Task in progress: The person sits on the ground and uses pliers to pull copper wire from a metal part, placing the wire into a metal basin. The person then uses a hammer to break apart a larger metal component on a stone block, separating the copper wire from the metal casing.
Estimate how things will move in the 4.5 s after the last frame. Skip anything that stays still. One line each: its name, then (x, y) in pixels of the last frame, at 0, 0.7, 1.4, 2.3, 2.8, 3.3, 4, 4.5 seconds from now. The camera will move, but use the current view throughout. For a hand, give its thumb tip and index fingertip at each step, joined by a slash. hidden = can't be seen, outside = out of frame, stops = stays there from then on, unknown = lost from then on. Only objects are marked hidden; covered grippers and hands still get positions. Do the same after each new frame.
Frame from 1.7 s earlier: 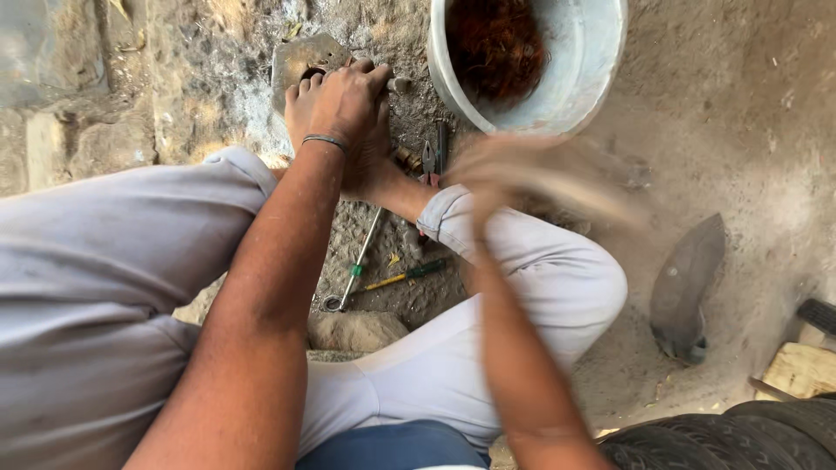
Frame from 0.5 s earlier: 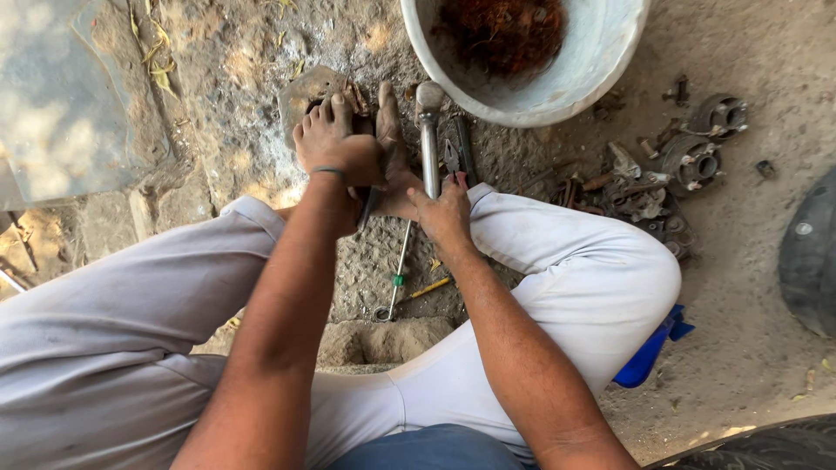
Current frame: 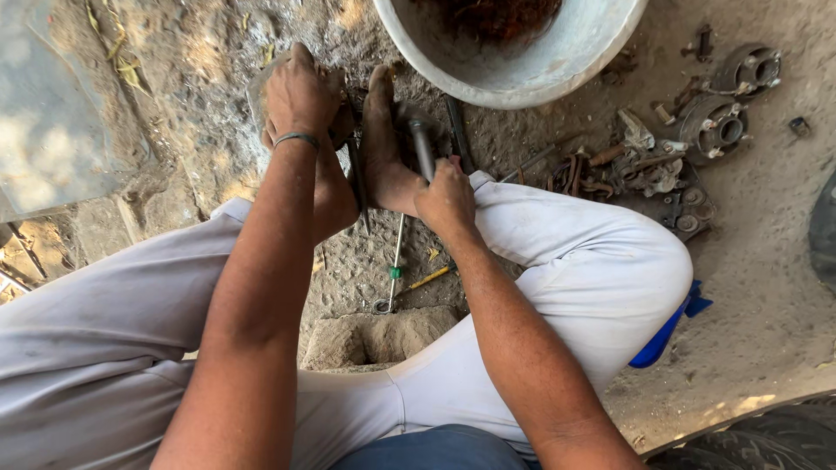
steel-handled sledge hammer: (419, 138) (404, 154) hidden hidden hidden hidden hidden hidden
grey metal basin with copper scrap: (509, 16) outside (270, 70) (257, 135) stops
copper wire coil piece: hidden (284, 57) (247, 134) (315, 161) (319, 187) (318, 190) (298, 167) (301, 170)
left hand: (335, 73)/(313, 67) (287, 41)/(276, 17) (285, 157)/(241, 97) (314, 188)/(307, 134) (312, 210)/(321, 155) (300, 197)/(317, 155) (292, 168)/(286, 141) (288, 169)/(296, 147)
right hand: (418, 182)/(435, 176) (510, 57)/(506, 79) (390, 157)/(393, 148) (321, 170)/(326, 155) (326, 190)/(322, 175) (325, 184)/(320, 175) (314, 193)/(329, 181) (331, 175)/(329, 179)

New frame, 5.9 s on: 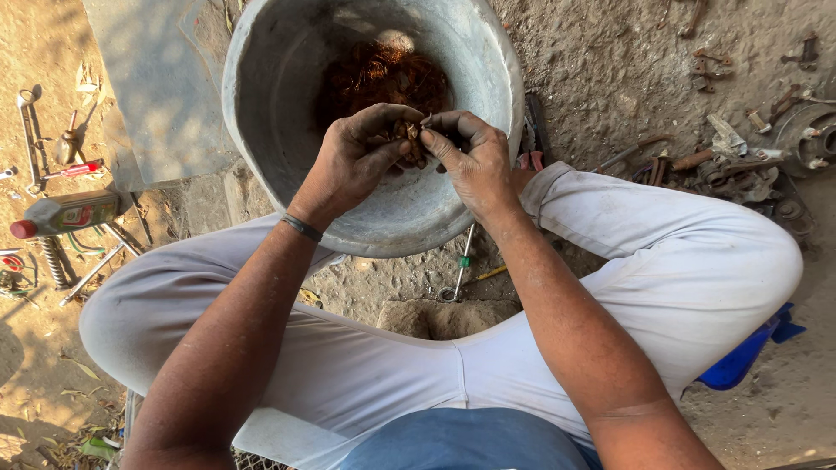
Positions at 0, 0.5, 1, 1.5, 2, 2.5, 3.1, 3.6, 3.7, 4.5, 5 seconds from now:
copper wire coil piece: (410, 141) (406, 141) (412, 143) (404, 143) (408, 134) (412, 141) (409, 139) (408, 138) (413, 138) (418, 152) (427, 153)
left hand: (411, 143)/(418, 118) (426, 148)/(415, 126) (404, 121)/(409, 121) (423, 144)/(411, 117) (406, 148)/(409, 99) (405, 152)/(418, 116) (391, 149)/(413, 110) (418, 147)/(418, 113) (414, 144)/(418, 116) (420, 144)/(429, 125) (413, 143)/(436, 124)
right hand: (424, 138)/(425, 133) (421, 144)/(423, 133) (435, 148)/(429, 124) (423, 147)/(422, 141) (439, 136)/(428, 139) (429, 139)/(429, 140) (437, 137)/(431, 137) (434, 143)/(440, 133) (437, 143)/(443, 137) (427, 149)/(431, 137) (458, 138)/(457, 133)

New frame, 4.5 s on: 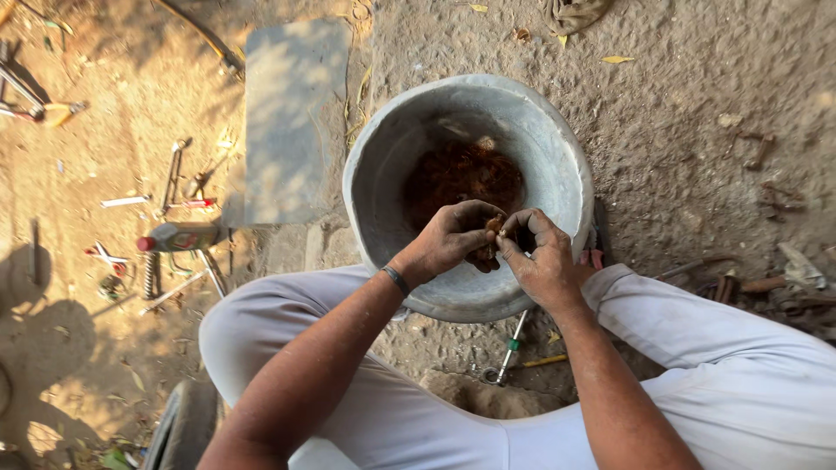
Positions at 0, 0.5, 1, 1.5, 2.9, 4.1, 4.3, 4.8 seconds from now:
copper wire coil piece: (490, 238) (499, 240) (503, 239) (484, 223) (496, 236) (489, 242) (467, 238) (474, 228)
left hand: (493, 231)/(502, 218) (490, 230)/(511, 218) (494, 231)/(512, 218) (486, 215)/(487, 203) (502, 241)/(506, 219) (498, 217)/(496, 234) (473, 200)/(492, 227) (468, 197)/(487, 214)
right hand: (498, 237)/(503, 227) (528, 232)/(528, 228) (530, 230)/(533, 225) (495, 247)/(504, 226) (508, 233)/(515, 224) (515, 247)/(500, 251) (531, 240)/(519, 244) (517, 234)/(512, 236)

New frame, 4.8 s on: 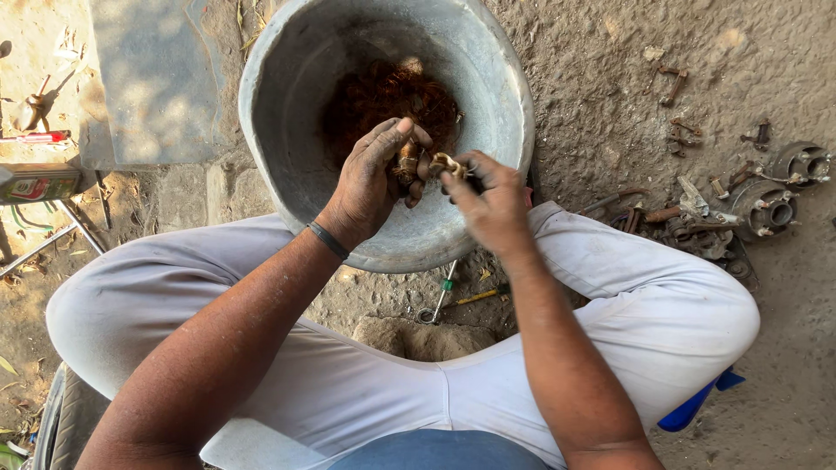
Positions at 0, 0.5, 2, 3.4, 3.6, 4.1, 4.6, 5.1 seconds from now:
copper wire coil piece: (406, 159) (419, 167) (422, 180) (421, 141) (425, 146) (429, 169) (425, 192) (422, 182)
small tan insulation scrap: (445, 164) (698, 42) stops
left hand: (400, 121)/(421, 143) (413, 139)/(435, 138) (422, 146)/(430, 151) (430, 164)/(430, 119) (437, 173)/(432, 128) (448, 166)/(437, 159) (441, 159)/(424, 170) (446, 163)/(423, 154)
right hand: (453, 165)/(448, 169) (437, 175)/(441, 172) (437, 189)/(441, 188) (549, 123)/(556, 135) (479, 149)/(487, 146) (437, 174)/(440, 174) (435, 181)/(431, 179) (481, 147)/(492, 131)

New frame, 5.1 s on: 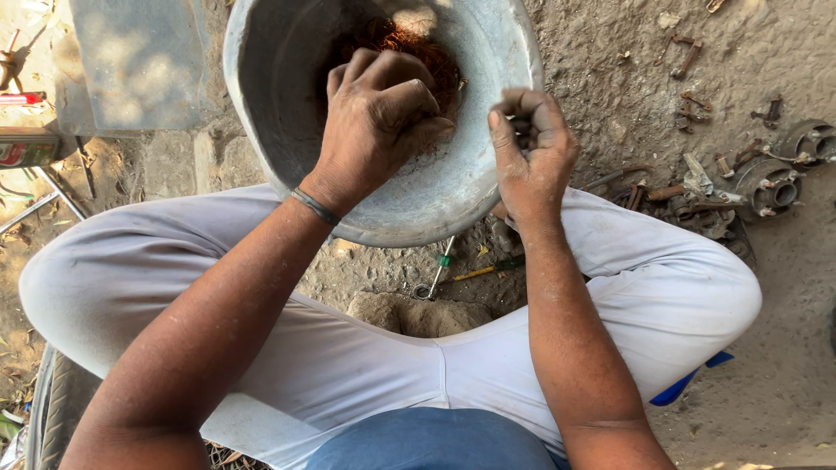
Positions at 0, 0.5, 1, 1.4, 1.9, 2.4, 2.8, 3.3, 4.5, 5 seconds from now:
steel-handled sledge hammer: hidden hidden hidden (487, 147) (487, 147) (487, 147) (485, 151) (502, 137) (448, 100) (503, 56)
grey metal basin with copper scrap: (383, 94) (383, 94) (384, 93) (477, 51) (613, 28) (596, 2) stops
copper wire coil piece: (421, 149) (419, 139) (416, 129) (460, 35) (437, 36) (437, 83) (444, 82) (448, 80) hidden (453, 83)
left hand: (448, 129)/(423, 119) (436, 129)/(410, 119) (435, 112)/(414, 109) (442, 65)/(432, 55) (429, 56)/(422, 35) (438, 103)/(425, 95) (447, 102)/(429, 99) (452, 99)/(436, 97) (439, 102)/(433, 98) (458, 107)/(440, 89)
right hand: (485, 113)/(497, 96) (499, 111)/(515, 92) (503, 128)/(513, 125) (559, 113)/(562, 108) (599, 114)/(590, 117) (579, 116)/(559, 132) (469, 150)/(502, 134) (497, 143)/(506, 134) (444, 126)/(454, 148) (501, 115)/(500, 144)

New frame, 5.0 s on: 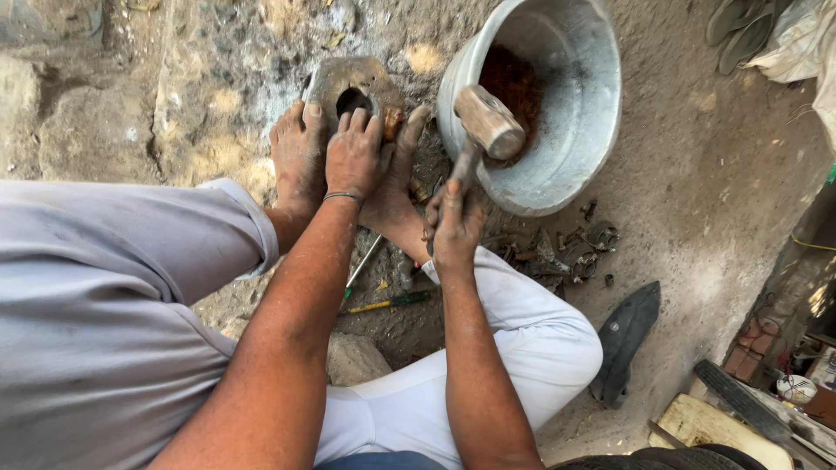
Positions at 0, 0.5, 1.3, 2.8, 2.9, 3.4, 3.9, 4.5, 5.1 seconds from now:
steel-handled sledge hammer: (478, 141) (467, 144) (449, 127) (405, 148) (407, 141) (417, 149) (510, 161) (523, 125) (430, 196)
copper wire coil piece: (392, 123) (391, 138) (387, 119) hidden hidden (386, 122) (390, 121) (391, 121) (369, 71)
left hand: (390, 146)/(378, 124) (385, 141)/(385, 116) (381, 133)/(369, 120) (388, 142)/(374, 120) (388, 142)/(374, 121) (384, 136)/(371, 125) (382, 140)/(373, 121) (392, 130)/(379, 95) (379, 73)/(374, 61)
right hand: (453, 183)/(439, 204) (444, 184)/(428, 204) (434, 168)/(423, 191) (393, 167)/(392, 190) (389, 168)/(390, 194) (415, 165)/(408, 173) (450, 177)/(432, 185) (471, 173)/(456, 191) (419, 239)/(427, 237)

